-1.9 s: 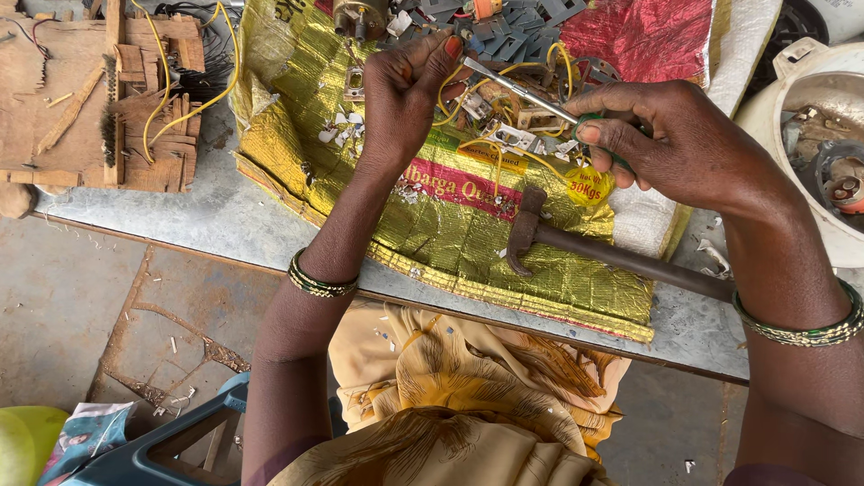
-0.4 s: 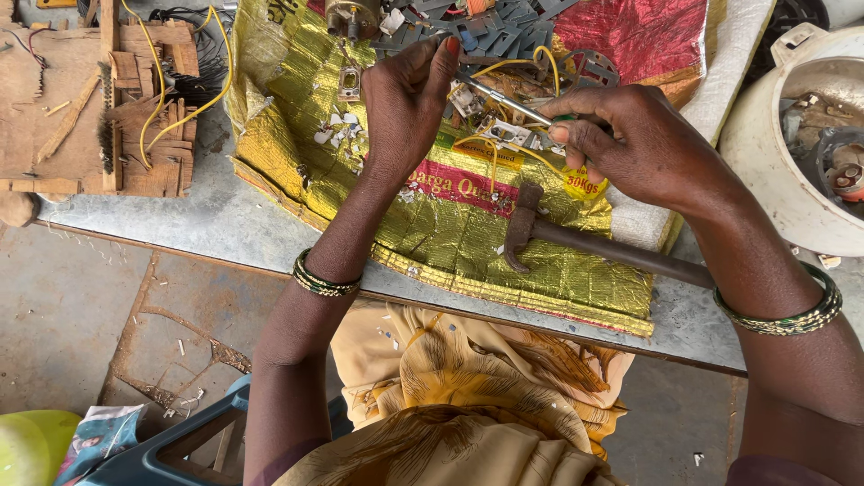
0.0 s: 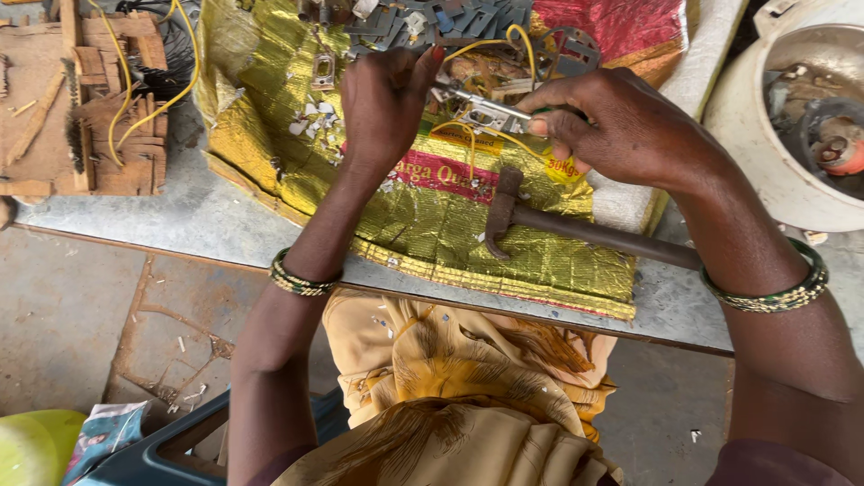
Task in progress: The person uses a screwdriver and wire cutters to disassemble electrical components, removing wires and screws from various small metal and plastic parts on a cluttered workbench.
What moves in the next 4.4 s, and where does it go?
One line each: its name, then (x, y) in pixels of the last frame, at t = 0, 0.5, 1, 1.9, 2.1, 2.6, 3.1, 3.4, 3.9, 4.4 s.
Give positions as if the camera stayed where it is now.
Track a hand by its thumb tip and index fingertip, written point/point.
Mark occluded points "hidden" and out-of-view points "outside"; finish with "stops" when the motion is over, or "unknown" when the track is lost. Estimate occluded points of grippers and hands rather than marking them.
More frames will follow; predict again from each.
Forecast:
green-handled screwdriver: (532, 119) (502, 173) (514, 161) (522, 186) (521, 188) (523, 190) (513, 175) (548, 147) (512, 172) (495, 173)
small electrical part with yellow wire: (432, 81) (418, 162) (413, 155) (416, 176) (419, 178) (420, 178) (433, 172) (424, 170) (429, 175) (430, 178)
left hand: (434, 51)/(409, 99) (429, 132)/(410, 151) (414, 142)/(406, 150) (417, 152)/(404, 164) (418, 151)/(406, 165) (418, 152)/(405, 167) (428, 152)/(421, 170) (421, 144)/(413, 161) (424, 154)/(422, 164) (425, 155)/(421, 166)
right hand: (537, 125)/(525, 109) (506, 178)/(495, 165) (517, 177)/(513, 153) (553, 188)/(522, 175) (549, 190)/(516, 175) (556, 193)/(516, 174) (534, 182)/(531, 179) (560, 170)/(559, 139) (585, 224)/(519, 171) (560, 220)/(500, 173)

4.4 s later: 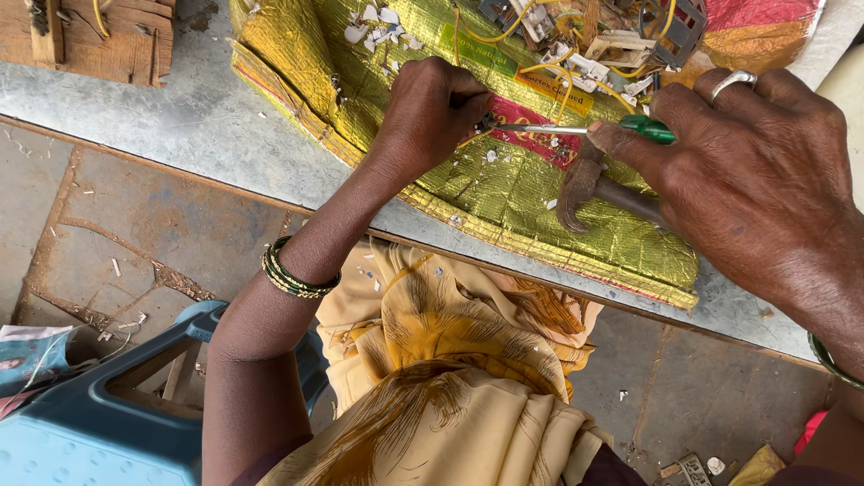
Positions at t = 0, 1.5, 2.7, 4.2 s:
green-handled screwdriver: (601, 130) (602, 112) (608, 115) (584, 114)
right hand: (664, 191)/(612, 131) (627, 135)/(633, 100) (633, 139)/(636, 103) (637, 154)/(639, 120)

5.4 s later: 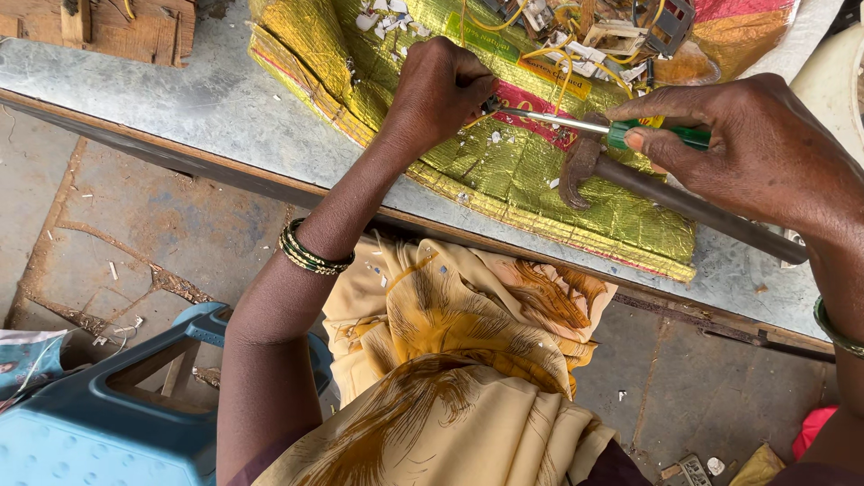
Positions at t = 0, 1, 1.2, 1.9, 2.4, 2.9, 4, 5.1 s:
green-handled screwdriver: (605, 130) (595, 102) (596, 95) (591, 112) (622, 111) (622, 137) (613, 102) (576, 103)
left hand: (490, 78)/(481, 91) (493, 75)/(482, 91) (496, 74)/(486, 92) (502, 88)/(491, 103) (496, 79)/(496, 80) (499, 79)/(496, 93) (498, 79)/(486, 100) (501, 79)/(493, 91)
right hand: (634, 144)/(620, 112) (619, 119)/(643, 106) (620, 114)/(639, 109) (623, 137)/(614, 99) (632, 139)/(645, 98) (638, 147)/(644, 135) (635, 123)/(640, 101) (639, 134)/(666, 112)

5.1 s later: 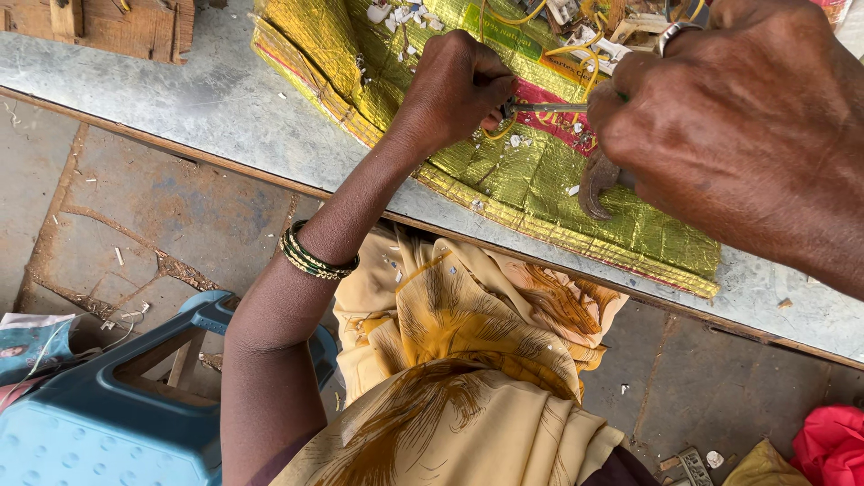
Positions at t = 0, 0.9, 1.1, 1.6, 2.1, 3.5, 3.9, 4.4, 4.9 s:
green-handled screwdriver: (591, 108) (621, 85) (609, 86) (588, 93) (624, 87) (644, 121) (603, 116) (584, 108) (589, 121)
small electrical part with yellow wire: (506, 111) (510, 111) (507, 114) (507, 111) (508, 114) (504, 94) (535, 60) hidden hidden
left hand: (512, 79)/(503, 92) (511, 77)/(501, 100) (512, 81)/(502, 99) (512, 82)/(497, 103) (506, 81)/(498, 92) (505, 66)/(499, 67) (530, 55)/(525, 61) (562, 91)/(552, 105) (593, 76)/(589, 89)
right hand: (657, 141)/(687, 119) (662, 104)/(687, 88) (689, 101)/(685, 89) (679, 105)/(689, 84) (671, 101)/(707, 112) (644, 130)/(665, 114) (604, 106)/(601, 99) (598, 128)/(602, 98) (604, 133)/(620, 105)

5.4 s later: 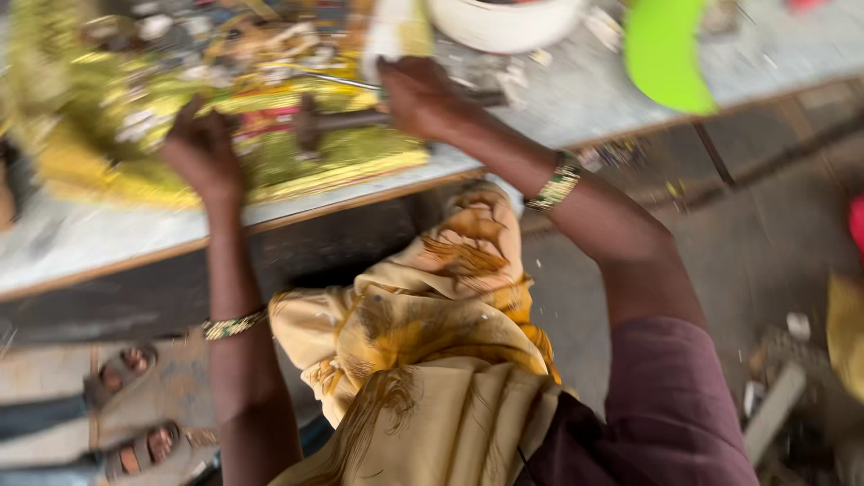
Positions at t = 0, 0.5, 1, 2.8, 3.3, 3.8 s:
green-handled screwdriver: (378, 89) (337, 92) (355, 29) stops
small electrical part with yellow wire: hidden (239, 130) (232, 101) hidden hidden hidden
left hand: (211, 113)/(203, 96) (219, 121)/(231, 125) (225, 73)/(246, 88) (274, 76)/(260, 58) (283, 108)/(263, 89) (302, 111)/(285, 102)
right hand: (402, 105)/(387, 59) (366, 95)/(370, 97) outside unknown

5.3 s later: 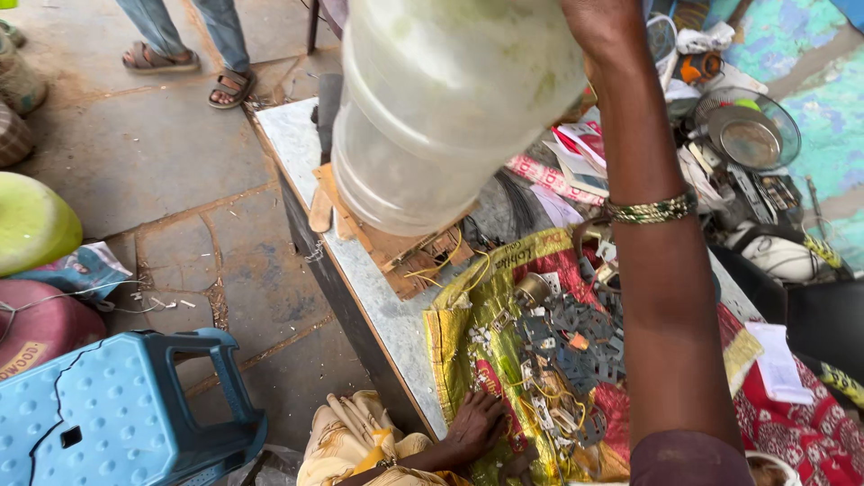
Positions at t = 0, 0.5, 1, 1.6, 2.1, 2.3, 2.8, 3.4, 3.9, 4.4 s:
small electrical part with yellow wire: hidden (488, 415) (507, 400) (514, 416) (572, 407) (573, 414) (588, 425) (612, 441) (610, 449) (611, 449)
large clear plastic water jug: (445, 94) hidden hidden hidden (221, 171) stops
left hand: (508, 424)/(506, 414) (483, 419)/(487, 412) (504, 399)/(506, 400) (511, 399)/(520, 379) (560, 394)/(576, 391) (569, 404)/(587, 404) (581, 446)/(605, 421) (590, 464)/(605, 440) (595, 459)/(603, 441) (595, 456)/(612, 443)
right hand: (563, 5)/outside (659, 301)/(666, 274) (605, 443)/(610, 430) (534, 436)/(536, 435) (587, 433)/(587, 426) (577, 437)/(587, 429) (597, 436)/(600, 433) (616, 448)/(615, 445) (616, 462)/(617, 454) (608, 461)/(610, 455)

